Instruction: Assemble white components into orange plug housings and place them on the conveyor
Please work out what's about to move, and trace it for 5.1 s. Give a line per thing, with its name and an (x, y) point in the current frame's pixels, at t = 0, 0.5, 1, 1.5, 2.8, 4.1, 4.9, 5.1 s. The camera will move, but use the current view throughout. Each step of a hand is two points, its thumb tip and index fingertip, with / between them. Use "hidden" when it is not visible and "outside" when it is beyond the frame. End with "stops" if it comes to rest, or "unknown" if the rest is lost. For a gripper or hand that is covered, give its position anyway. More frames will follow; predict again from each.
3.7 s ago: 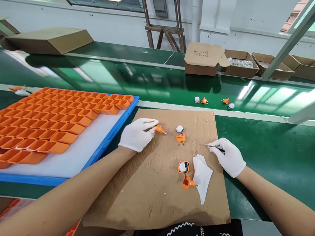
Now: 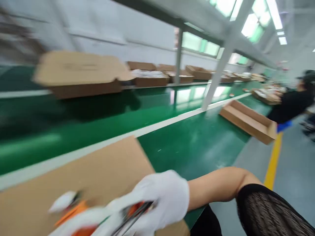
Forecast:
metal tweezers: (134, 217) (148, 195) (162, 174) (156, 192) (151, 221) (153, 196) (149, 223) (149, 225)
orange plug housing: hidden hidden (114, 203) (111, 212) (126, 216) (117, 213) (125, 211) (124, 210)
white component wired to orange pin base: (132, 211) (133, 199) (134, 186) (110, 211) (125, 206) (104, 217) (107, 216) (110, 214)

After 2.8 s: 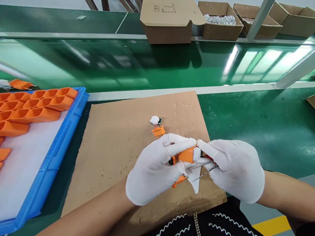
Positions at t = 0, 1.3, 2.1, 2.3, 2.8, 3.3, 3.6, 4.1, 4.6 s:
metal tweezers: (203, 170) (211, 154) (202, 171) (201, 172) (199, 181) (206, 168) (217, 149) (219, 153) (210, 172)
orange plug housing: (187, 155) (184, 150) (186, 150) (185, 149) (185, 153) (184, 149) (185, 155) (188, 159) (184, 152)
white component wired to orange pin base: (201, 154) (198, 152) (193, 149) (192, 148) (193, 151) (194, 153) (196, 161) (200, 167) (195, 151)
left hand: (183, 158)/(199, 146) (186, 154)/(189, 140) (190, 155)/(190, 140) (187, 153)/(189, 140) (188, 156)/(193, 144) (186, 154)/(188, 140) (185, 156)/(193, 147) (188, 157)/(200, 150) (188, 154)/(190, 143)
right hand: (213, 157)/(198, 147) (198, 159)/(193, 148) (202, 155)/(193, 151) (201, 156)/(192, 151) (207, 153)/(198, 152) (199, 161)/(190, 149) (191, 160)/(183, 141) (190, 161)/(180, 158) (204, 152)/(193, 143)

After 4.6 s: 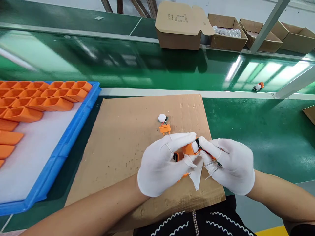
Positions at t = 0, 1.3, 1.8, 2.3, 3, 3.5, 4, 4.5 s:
metal tweezers: (213, 168) (200, 155) (205, 140) (202, 149) (223, 148) (224, 145) (226, 159) (220, 168)
orange plug housing: (190, 148) hidden hidden (190, 150) (187, 152) (192, 161) (187, 148) (187, 153)
white component wired to orange pin base: (199, 148) (198, 151) (198, 147) (198, 144) (207, 145) (206, 142) (207, 150) (204, 152)
right hand: (208, 150)/(198, 141) (195, 162)/(198, 161) (192, 149)/(195, 150) (201, 148)/(194, 133) (201, 148)/(200, 137) (203, 146)/(203, 135) (207, 151)/(204, 139) (208, 150)/(203, 141)

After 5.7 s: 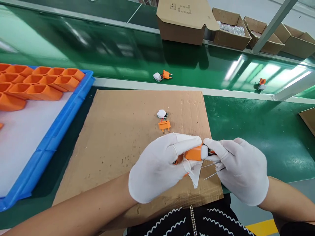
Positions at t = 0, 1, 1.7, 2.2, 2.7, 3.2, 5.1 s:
metal tweezers: (213, 170) (200, 164) hidden hidden (207, 130) (216, 121) (210, 128)
orange plug housing: (194, 153) (185, 139) (186, 140) (187, 142) (190, 142) (186, 134) (115, 125)
white component wired to orange pin base: (207, 152) (199, 139) (198, 138) (198, 144) (202, 147) (202, 132) (123, 127)
white component wired to orange pin base: (261, 84) (261, 84) (261, 84) (261, 84) (261, 84) (261, 84) (203, 131)
left hand: (189, 152)/(204, 146) (188, 142)/(189, 129) (185, 141)/(192, 132) (186, 142)/(193, 133) (195, 145)/(198, 129) (186, 139)/(194, 127) (118, 95)/(117, 118)
right hand: (224, 150)/(206, 141) (207, 145)/(191, 134) (186, 143)/(179, 127) (188, 145)/(195, 156) (195, 142)/(195, 144) (188, 134)/(191, 137) (202, 134)/(199, 136)

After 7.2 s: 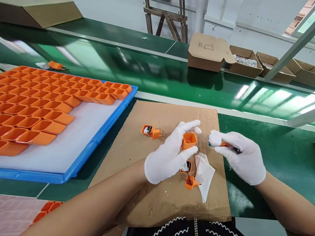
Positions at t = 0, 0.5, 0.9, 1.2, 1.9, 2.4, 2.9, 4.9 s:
metal tweezers: (233, 149) (235, 151) (233, 155) (230, 157) (226, 171) (210, 173) (224, 173) (235, 159)
orange plug housing: (190, 141) (190, 138) (196, 144) (196, 148) (196, 151) (199, 151) (202, 155) hidden
white component wired to orange pin base: (218, 140) (217, 142) (220, 142) (216, 144) (212, 151) (216, 149) (226, 159) (241, 167)
left hand: (193, 147)/(198, 123) (195, 145)/(197, 127) (199, 153)/(200, 137) (201, 156)/(204, 140) (200, 162)/(206, 145) (206, 163)/(208, 152) (208, 167)/(206, 148) unknown
right hand: (216, 147)/(212, 137) (219, 145)/(214, 130) (216, 149)/(213, 133) (217, 152)/(209, 136) (216, 158)/(201, 144) (217, 157)/(203, 142) (215, 167)/(203, 138) (206, 170)/(203, 169)

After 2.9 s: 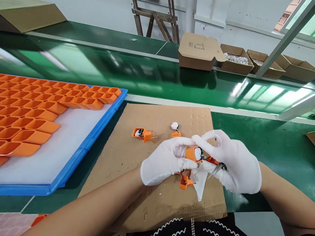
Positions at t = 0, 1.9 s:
metal tweezers: (216, 170) (225, 156)
white component wired to orange pin base: (205, 157) (204, 165)
right hand: (207, 165)/(193, 138) (195, 169)/(194, 168)

